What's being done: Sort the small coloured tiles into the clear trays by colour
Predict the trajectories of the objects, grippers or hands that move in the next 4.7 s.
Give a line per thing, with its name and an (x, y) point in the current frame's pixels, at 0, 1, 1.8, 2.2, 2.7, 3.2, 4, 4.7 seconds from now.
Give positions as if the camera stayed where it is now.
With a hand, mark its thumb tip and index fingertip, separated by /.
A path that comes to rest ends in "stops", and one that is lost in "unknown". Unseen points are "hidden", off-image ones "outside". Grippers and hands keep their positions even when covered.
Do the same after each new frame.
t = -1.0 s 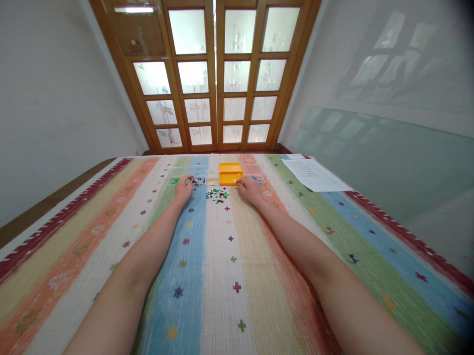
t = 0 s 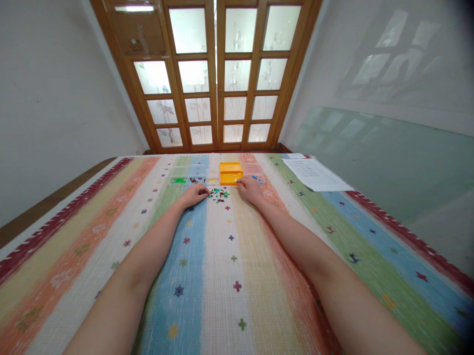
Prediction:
small green tile: (208, 194) (183, 180) hidden hidden hidden hidden hidden hidden
small green tile: hidden hidden hidden hidden (211, 194) (210, 194) (196, 181) (181, 180)
left hand: (207, 195)/(209, 196) (190, 180)/(192, 179) (175, 180)/(172, 174) (205, 191)/(207, 192) (209, 197)/(212, 197) (209, 198)/(211, 198) (200, 180)/(200, 180) (182, 178)/(179, 172)

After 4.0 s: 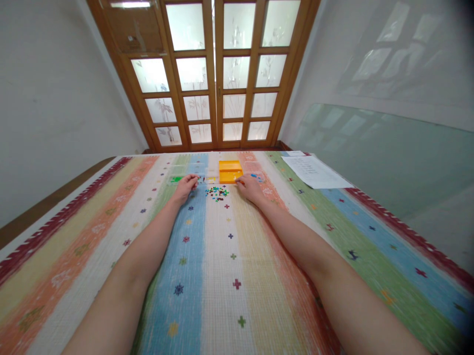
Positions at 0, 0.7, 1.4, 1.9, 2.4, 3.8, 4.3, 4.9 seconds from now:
small green tile: (196, 179) (180, 179) hidden hidden hidden hidden hidden hidden
small blue tile: hidden hidden hidden hidden (218, 197) (233, 174) (248, 176) hidden
left hand: (199, 179)/(199, 179) (181, 176)/(178, 171) (205, 191)/(208, 189) (205, 193)/(207, 193) stops
right hand: (239, 183)/(235, 183) (239, 183)/(235, 183) (239, 183)/(235, 184) (237, 184)/(234, 186) (219, 198)/(215, 198) (236, 179)/(230, 176) (249, 174)/(246, 170) (225, 196)/(225, 196)

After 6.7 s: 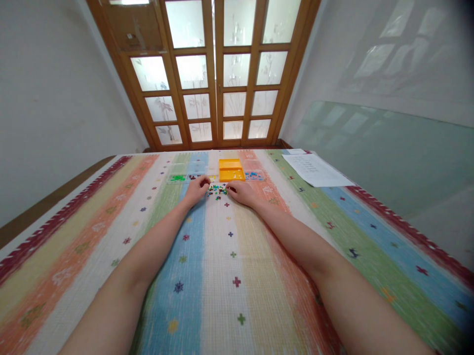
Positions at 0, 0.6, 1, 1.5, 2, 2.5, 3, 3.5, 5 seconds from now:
small dark brown tile: (208, 182) (194, 178) hidden hidden hidden hidden hidden hidden hidden
left hand: (207, 186)/(210, 185) (193, 179)/(192, 177) (193, 177)/(192, 173) (195, 180)/(197, 176) (198, 181)/(201, 178) (199, 182)/(202, 179) (200, 183)/(203, 180) (201, 184)/(204, 181) (206, 189)/(210, 188)
right hand: (228, 190)/(226, 192) (227, 190)/(227, 192) (228, 190)/(227, 193) (215, 201)/(210, 194) (209, 207)/(204, 198) (211, 204)/(204, 199) (214, 203)/(209, 203) (215, 204)/(209, 205) (231, 181)/(225, 179)

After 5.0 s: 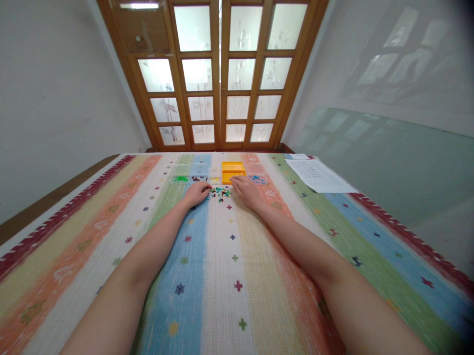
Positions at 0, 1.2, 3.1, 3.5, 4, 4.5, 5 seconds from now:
right hand: (234, 184)/(228, 181) (246, 180)/(244, 181) (241, 184)/(241, 187) (229, 193)/(225, 192) (227, 196)/(220, 194) stops

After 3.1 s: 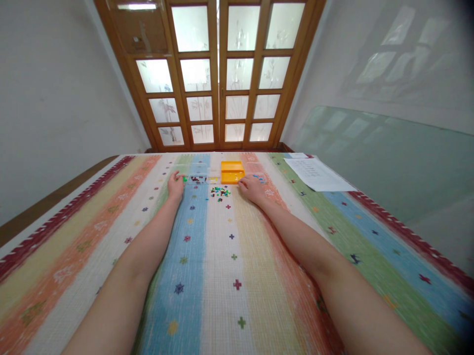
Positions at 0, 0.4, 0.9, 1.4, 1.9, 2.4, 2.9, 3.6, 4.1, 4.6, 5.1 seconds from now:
right hand: (240, 183)/(239, 186) (228, 192)/(224, 192) (226, 195)/(219, 193) (228, 193)/(220, 194) (226, 195)/(219, 193) (225, 197)/(218, 193) (230, 190)/(223, 184) (234, 185)/(231, 178) (224, 192)/(221, 189) (217, 202)/(210, 200) (217, 205)/(208, 201)

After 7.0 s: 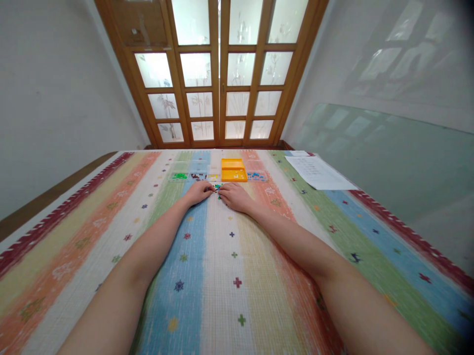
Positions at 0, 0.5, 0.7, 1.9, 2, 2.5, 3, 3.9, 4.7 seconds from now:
small green tile: hidden hidden hidden hidden hidden (212, 188) (208, 187) (193, 173) (182, 174)
left hand: (212, 192)/(215, 193) (212, 189)/(215, 190) (212, 189)/(214, 190) (212, 189)/(215, 190) (212, 189)/(215, 190) (211, 191)/(215, 191) (209, 190)/(210, 190) (195, 174)/(196, 176) (183, 175)/(184, 170)
right hand: (221, 197)/(217, 196) (219, 200)/(215, 199) (219, 200)/(215, 198) (238, 178)/(236, 172) (239, 178)/(237, 172) (229, 184)/(225, 183) (223, 193)/(218, 190) (219, 200)/(212, 197) (223, 190)/(217, 185)

